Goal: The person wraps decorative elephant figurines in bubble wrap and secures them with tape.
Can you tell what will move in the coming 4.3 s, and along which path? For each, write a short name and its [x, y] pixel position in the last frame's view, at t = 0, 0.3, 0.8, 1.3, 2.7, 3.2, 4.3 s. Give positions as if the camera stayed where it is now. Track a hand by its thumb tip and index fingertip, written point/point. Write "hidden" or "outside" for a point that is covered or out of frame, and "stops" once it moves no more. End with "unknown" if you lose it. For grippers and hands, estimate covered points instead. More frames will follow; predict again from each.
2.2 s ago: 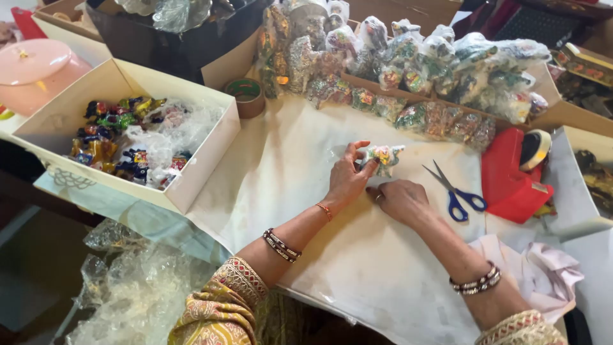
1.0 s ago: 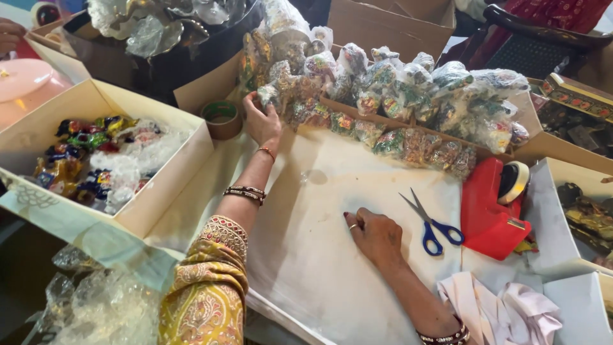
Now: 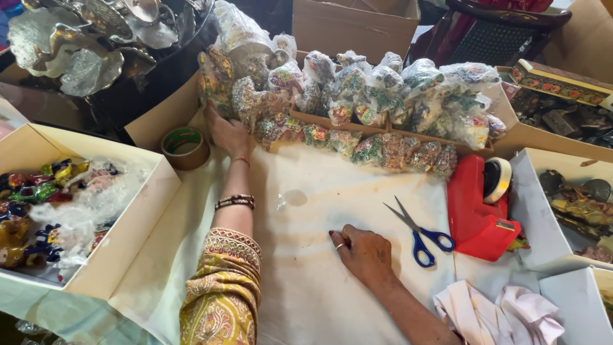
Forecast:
bubble-wrapped elephant figurine: [218, 105] [216, 104] [223, 128] stops
left hand: [227, 122]/[208, 102] [233, 120]/[209, 97] [267, 139]/[243, 111] [286, 199]/[273, 180] [295, 214]/[284, 185] [318, 273]/[320, 235] outside
right hand: [332, 235]/[346, 246] [333, 233]/[347, 244] [337, 231]/[348, 238] [340, 233]/[353, 235] [350, 231]/[362, 234] stops

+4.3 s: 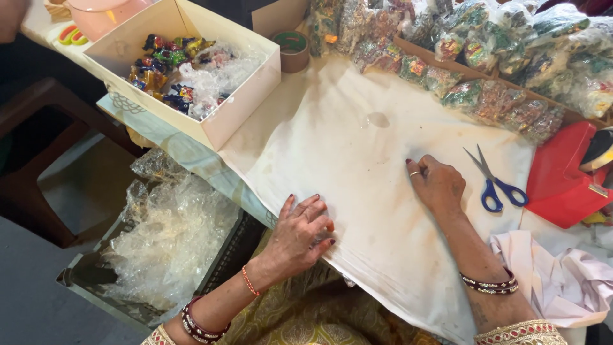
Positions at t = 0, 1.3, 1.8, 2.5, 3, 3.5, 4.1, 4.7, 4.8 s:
golden painted elephant figurine: [148, 81] [148, 81] [148, 81] [159, 77] [145, 42] [292, 105] [293, 128] stops
left hand: [331, 243]/[327, 230] [241, 74]/[236, 79] [255, 53]/[254, 67] [161, 87]/[153, 75] [133, 31]/[120, 19] [299, 111]/[306, 93] [224, 18]/[227, 10] [199, 61]/[191, 46] [190, 51]/[185, 45]

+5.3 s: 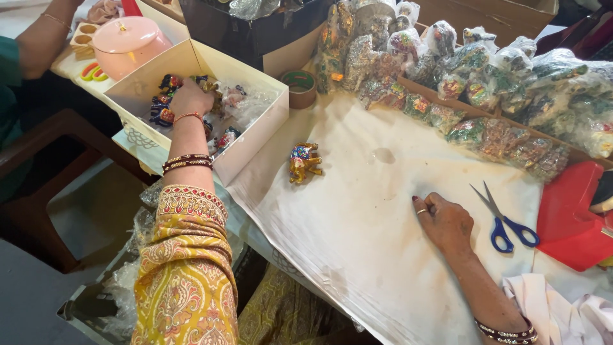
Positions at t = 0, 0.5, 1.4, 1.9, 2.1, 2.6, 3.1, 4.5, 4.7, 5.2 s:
golden painted elephant figurine: [305, 162] [305, 162] [305, 162] [305, 162] [305, 162] [305, 162] [305, 162] [286, 162] [284, 159] [282, 158]
green and gold elephant figurine: [210, 87] [215, 87] [213, 80] [212, 52] [225, 43] [322, 128] [287, 134] [292, 136] stops
left hand: [214, 94]/[193, 89] [227, 107]/[195, 82] [223, 88]/[202, 65] [221, 64]/[205, 38] [227, 55]/[218, 29] [323, 139]/[325, 108] [289, 141]/[284, 128] [287, 173]/[288, 146] [290, 169]/[284, 137] [386, 222]/[400, 188]

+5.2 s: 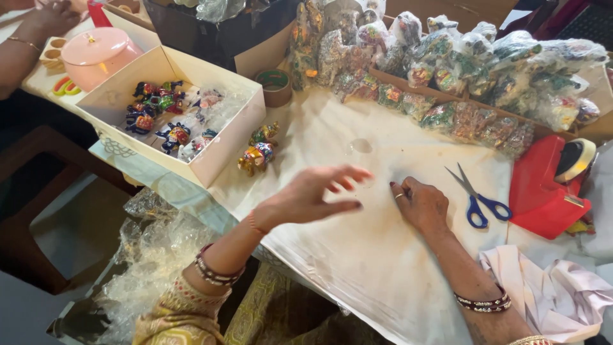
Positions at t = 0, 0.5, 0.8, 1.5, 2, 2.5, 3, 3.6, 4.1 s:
pale pink cloth: [544, 287] [544, 287] [544, 287] [544, 287] [544, 287] [544, 287] [517, 272] [422, 176] [387, 169]
left hand: [359, 208]/[370, 175] [400, 188]/[400, 184] [372, 138]/[385, 132] [392, 189]/[401, 174] [387, 197]/[394, 179] [386, 197]/[394, 180] [387, 198]/[393, 180] [392, 176]/[401, 155] [386, 163]/[384, 142]
right hand: [393, 187]/[403, 195] [392, 194]/[399, 188] [435, 171]/[442, 161] [392, 194]/[394, 185] [395, 206]/[398, 195] [431, 239]/[436, 227] [504, 284]/[536, 262] [428, 185]/[428, 164] [373, 193]/[386, 156]

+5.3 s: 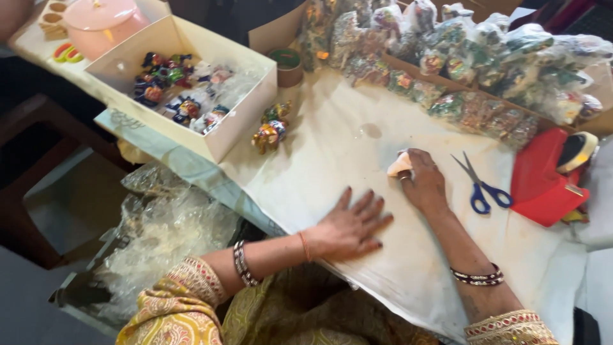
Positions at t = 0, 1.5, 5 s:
pale pink cloth: [401, 166] [395, 161] [391, 158]
left hand: [382, 244]/[392, 212] [240, 326]/[234, 325] outside

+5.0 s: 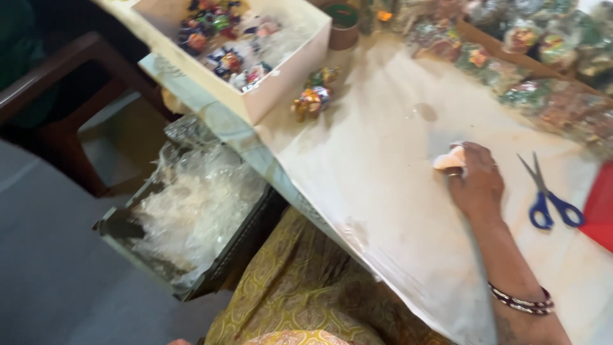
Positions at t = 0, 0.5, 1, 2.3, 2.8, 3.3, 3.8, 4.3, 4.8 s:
pale pink cloth: [450, 160] [456, 160] [460, 161] [487, 160] stops
clear bubble wrap sheet: hidden [200, 136] [200, 136] [310, 176] [343, 202] [347, 181] [356, 178] [354, 177] [349, 176]
left hand: outside [236, 301]/[238, 299] [248, 155]/[234, 143] [329, 209]/[347, 206] [360, 230]/[361, 219] [267, 197]/[257, 172] [226, 225]/[212, 213] [220, 216]/[212, 207] [275, 172]/[273, 167]
right hand: [453, 171]/[453, 149] [458, 171]/[459, 148] [463, 170]/[466, 148] [431, 171]/[457, 146] [391, 201]/[386, 187] [408, 187]/[400, 176] [418, 190]/[409, 173] [413, 181]/[407, 173] [411, 184]/[403, 176]

